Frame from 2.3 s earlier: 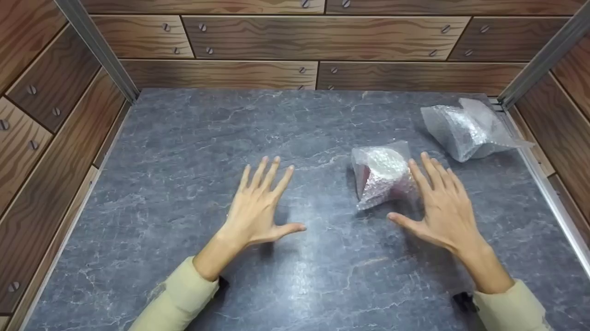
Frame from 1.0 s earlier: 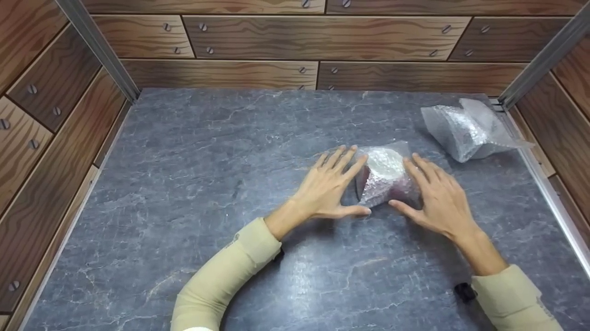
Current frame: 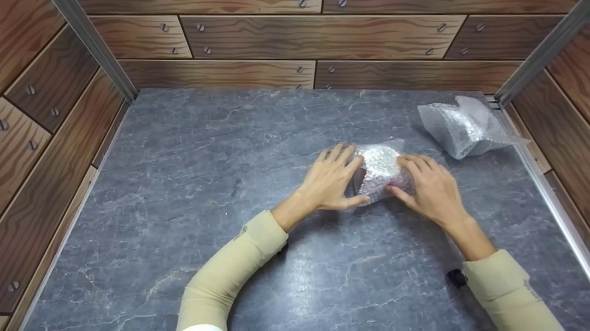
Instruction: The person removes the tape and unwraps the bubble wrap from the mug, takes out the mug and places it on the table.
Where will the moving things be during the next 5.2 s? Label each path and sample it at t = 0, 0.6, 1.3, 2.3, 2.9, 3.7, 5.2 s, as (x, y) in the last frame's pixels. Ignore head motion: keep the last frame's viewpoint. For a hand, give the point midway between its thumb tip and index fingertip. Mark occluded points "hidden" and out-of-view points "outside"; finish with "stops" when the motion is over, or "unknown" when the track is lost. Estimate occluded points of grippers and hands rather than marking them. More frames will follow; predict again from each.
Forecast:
bubble-wrapped red mug: (380, 171) (371, 171) (361, 173) (344, 175) (333, 178) (320, 180) (321, 180)
left hand: (372, 182) (363, 182) (351, 184) (334, 186) (322, 187) (308, 187) (318, 199)
right hand: (399, 178) (389, 179) (380, 180) (363, 185) (353, 186) (339, 189) (355, 179)

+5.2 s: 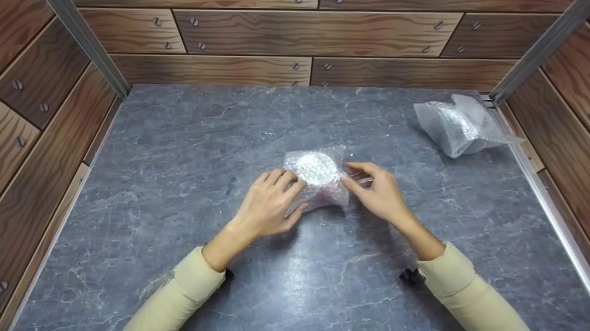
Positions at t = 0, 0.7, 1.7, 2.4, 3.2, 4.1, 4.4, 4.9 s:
right hand: (351, 177) (347, 175) (344, 172) (340, 176) (340, 185) (335, 190) stops

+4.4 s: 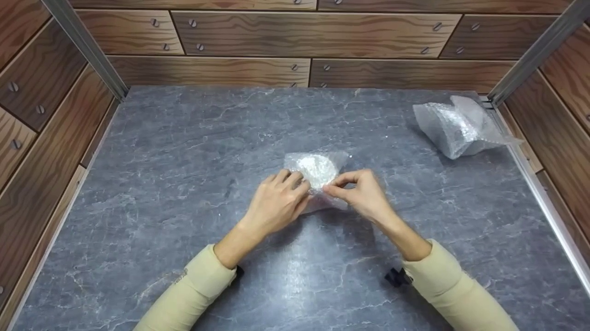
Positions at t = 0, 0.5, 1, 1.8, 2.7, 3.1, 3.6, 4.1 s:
right hand: (333, 194) (335, 194) (336, 195) (336, 194) (337, 187) (340, 176) (340, 162) (338, 154)

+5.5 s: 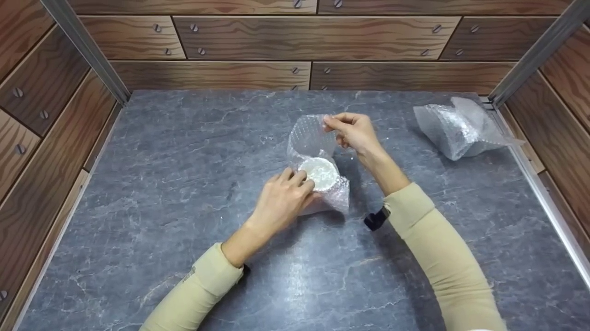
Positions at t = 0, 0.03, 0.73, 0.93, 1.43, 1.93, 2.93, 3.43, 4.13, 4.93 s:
left hand: (322, 195) (322, 195) (321, 195) (321, 195) (321, 196) (321, 196) (319, 194) (309, 188) stops
right hand: (332, 127) (332, 127) (336, 124) (342, 127) (346, 151) (341, 171) (341, 176) stops

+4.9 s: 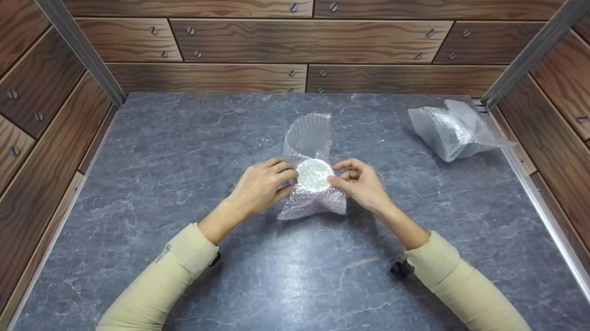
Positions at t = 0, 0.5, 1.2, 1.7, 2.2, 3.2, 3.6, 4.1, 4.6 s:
right hand: (339, 179) (339, 180) (340, 186) (341, 191) (342, 198) (347, 219) (343, 227) (341, 237) (336, 243)

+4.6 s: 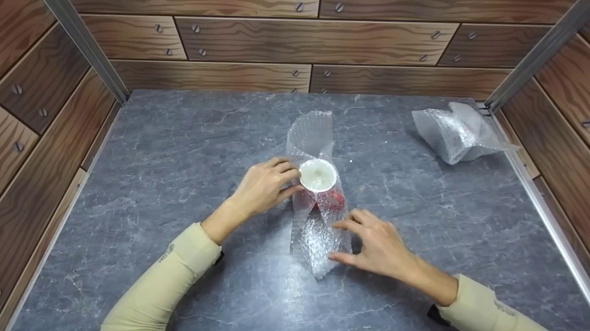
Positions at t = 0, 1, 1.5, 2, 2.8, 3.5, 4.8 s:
left hand: (310, 187) (310, 187) (310, 187) (310, 187) (310, 187) (310, 187) (320, 197)
right hand: (337, 244) (338, 243) (343, 227) (344, 205) (340, 188) stops

